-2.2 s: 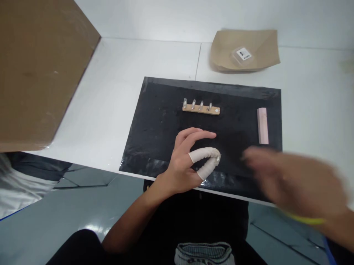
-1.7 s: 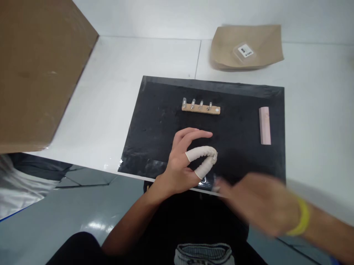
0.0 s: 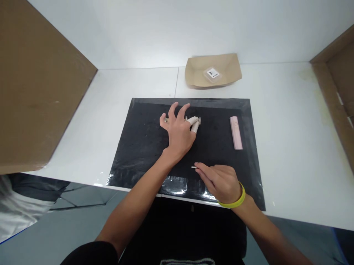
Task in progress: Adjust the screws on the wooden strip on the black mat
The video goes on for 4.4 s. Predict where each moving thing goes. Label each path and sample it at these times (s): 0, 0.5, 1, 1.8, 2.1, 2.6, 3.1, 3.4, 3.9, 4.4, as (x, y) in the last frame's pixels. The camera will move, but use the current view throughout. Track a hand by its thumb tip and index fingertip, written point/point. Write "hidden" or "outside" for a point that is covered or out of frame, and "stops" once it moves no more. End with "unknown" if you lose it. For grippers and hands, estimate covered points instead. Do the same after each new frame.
left hand: (194, 121)/(197, 122) (197, 120)/(198, 122) (196, 121)/(197, 122) (194, 120)/(195, 121) (192, 122)/(196, 115) (191, 121)/(197, 120) (187, 120)/(193, 125) (189, 123)/(195, 125) (184, 119)/(191, 122) (167, 135)/(168, 101)

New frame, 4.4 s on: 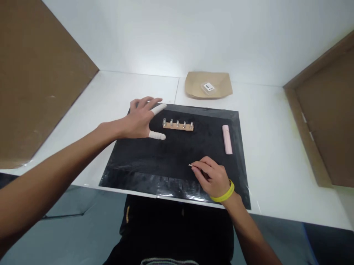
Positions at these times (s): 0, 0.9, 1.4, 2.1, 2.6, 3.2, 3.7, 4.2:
small thin metal bit: (191, 166) (195, 139) (203, 118) (211, 123) (210, 147) stops
left hand: (166, 138)/(169, 106) (162, 132)/(150, 115) (158, 130)/(150, 116) (157, 133)/(157, 121) (164, 129)/(165, 120) (166, 135)/(166, 110) (165, 138)/(167, 111) (165, 131)/(166, 122)
right hand: (195, 167)/(191, 165) (194, 139)/(198, 137) (202, 119)/(205, 115) (214, 125)/(208, 113) (214, 146)/(205, 135) (217, 148)/(209, 132) (217, 147)/(210, 132) (237, 139)/(225, 129)

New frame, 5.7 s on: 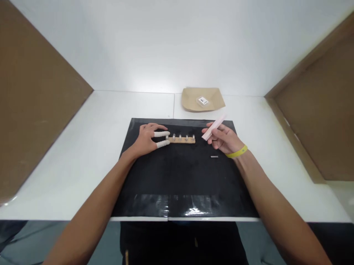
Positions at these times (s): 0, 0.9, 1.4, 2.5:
pink handheld tool: (214, 127) (213, 137) (219, 129) (225, 127)
right hand: (212, 133)/(207, 129) (207, 145)/(202, 135) (215, 138)/(212, 128) (218, 135)/(217, 127)

